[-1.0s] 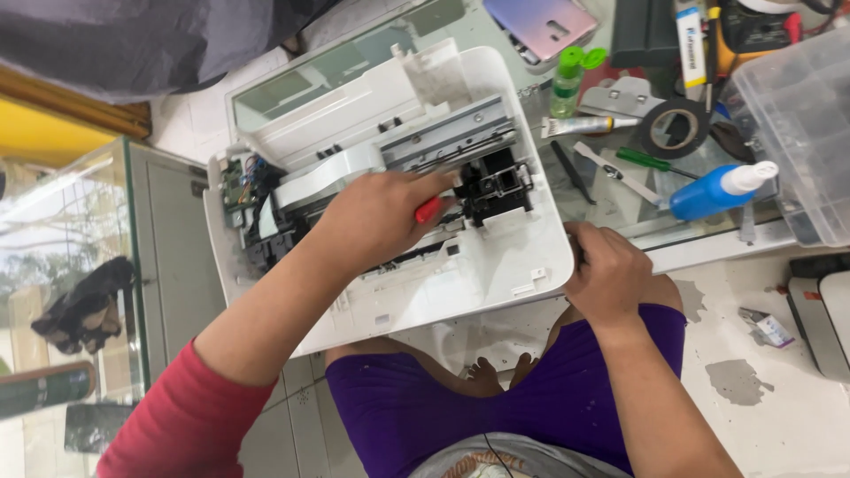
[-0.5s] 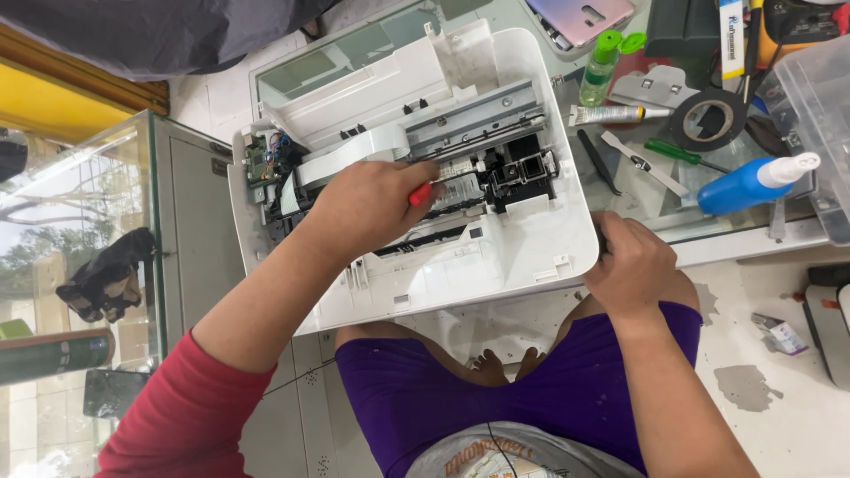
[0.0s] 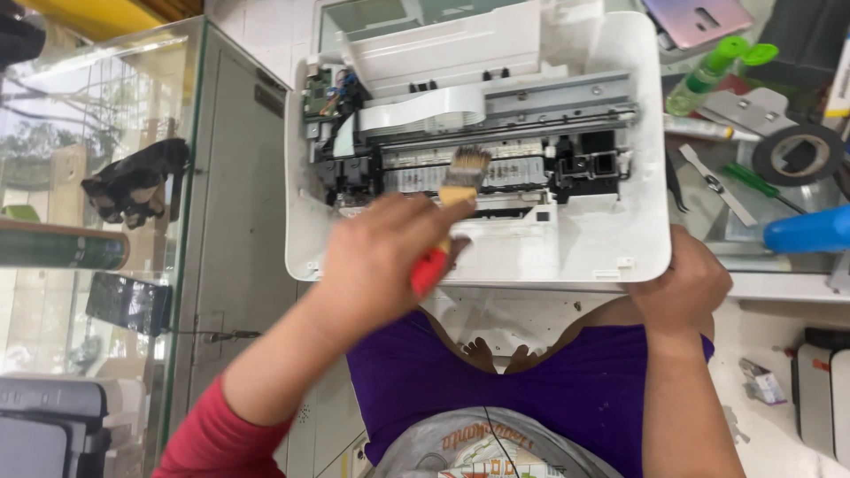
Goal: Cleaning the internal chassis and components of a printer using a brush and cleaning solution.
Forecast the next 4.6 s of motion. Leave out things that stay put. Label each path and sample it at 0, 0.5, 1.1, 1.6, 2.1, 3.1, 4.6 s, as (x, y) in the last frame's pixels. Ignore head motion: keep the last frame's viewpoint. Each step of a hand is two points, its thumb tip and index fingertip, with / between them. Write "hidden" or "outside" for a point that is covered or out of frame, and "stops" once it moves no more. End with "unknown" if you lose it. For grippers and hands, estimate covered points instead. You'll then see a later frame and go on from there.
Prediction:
paintbrush with red-tipped wooden handle: (449, 212) (478, 247) stops
black stained cleaning rag: (137, 183) (137, 183) (154, 157) (530, 44) (548, 94) (525, 101) (546, 111)
open white printer: (475, 157) (507, 145) (491, 164) (472, 162) (459, 167) (457, 166) (457, 152)
left hand: (463, 234)/(472, 216) (495, 366)/(491, 259) (130, 167)/(114, 148) (512, 47)/(493, 18) (505, 106)/(502, 102) (489, 123)/(500, 116) (567, 85)/(545, 105)
right hand: (636, 234)/(663, 275) (582, 197)/(609, 201) (642, 248)/(666, 273) (648, 241)/(660, 274) (648, 236)/(649, 242) (657, 235)/(647, 229) (647, 242)/(654, 181)

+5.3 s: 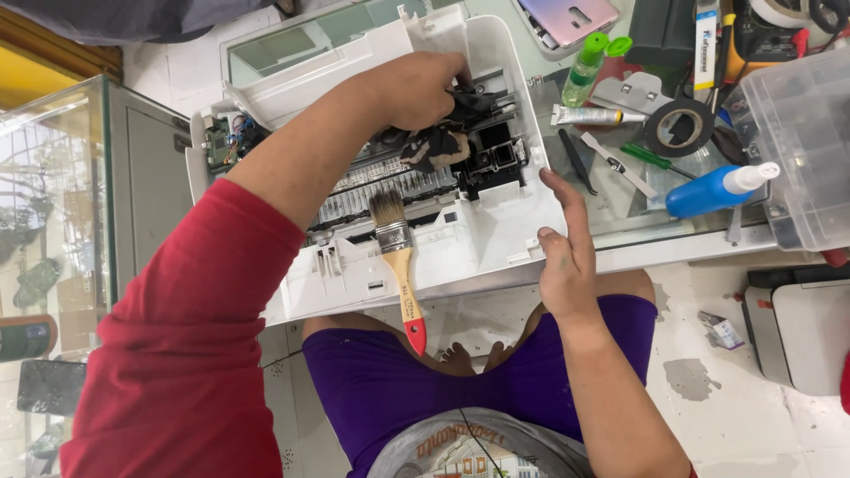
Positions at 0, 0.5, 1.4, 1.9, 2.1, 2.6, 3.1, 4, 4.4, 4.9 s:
black stained cleaning rag: (445, 130) (444, 128) (472, 102) (392, 117) (389, 123) (395, 119) (391, 139) (390, 123) (395, 133) (469, 110)
left hand: (439, 93)/(462, 81) (418, 105)/(451, 92) (278, 179)/(263, 110) (157, 306)/(192, 261) (139, 293)/(194, 244) (114, 299)/(187, 232) (133, 292)/(197, 240) (138, 292)/(197, 256) (142, 292)/(201, 257) (143, 291)/(203, 260)
right hand: (549, 236)/(544, 176) (548, 236)/(544, 176) (486, 88)/(463, 33) (393, 129)/(402, 125) (385, 144)/(390, 139) (411, 143)/(401, 139) (391, 154)/(384, 138) (376, 149)/(394, 114) (384, 143)/(392, 140) (452, 67)/(459, 60)

